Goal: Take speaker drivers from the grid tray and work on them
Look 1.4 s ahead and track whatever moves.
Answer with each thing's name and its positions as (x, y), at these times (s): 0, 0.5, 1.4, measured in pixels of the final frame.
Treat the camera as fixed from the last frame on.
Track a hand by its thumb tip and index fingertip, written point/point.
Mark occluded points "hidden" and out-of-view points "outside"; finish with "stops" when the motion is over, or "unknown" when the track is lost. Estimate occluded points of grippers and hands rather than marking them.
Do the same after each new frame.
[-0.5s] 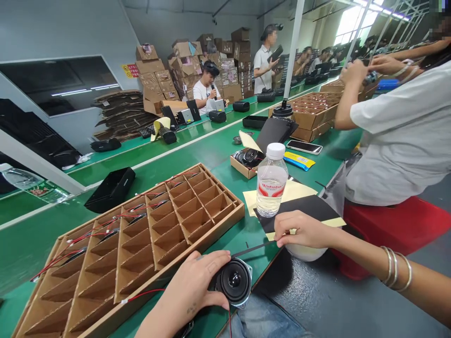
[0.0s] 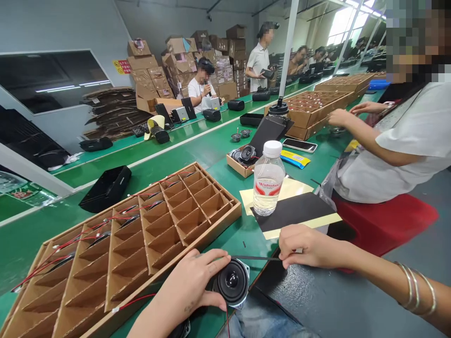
thin black foam strip: (254, 258) (261, 276) (239, 250)
left hand: (230, 313)/(230, 259) (227, 314)/(238, 259) (227, 294)/(225, 257)
right hand: (282, 264)/(285, 264) (282, 304)/(286, 299) (252, 240)/(252, 241)

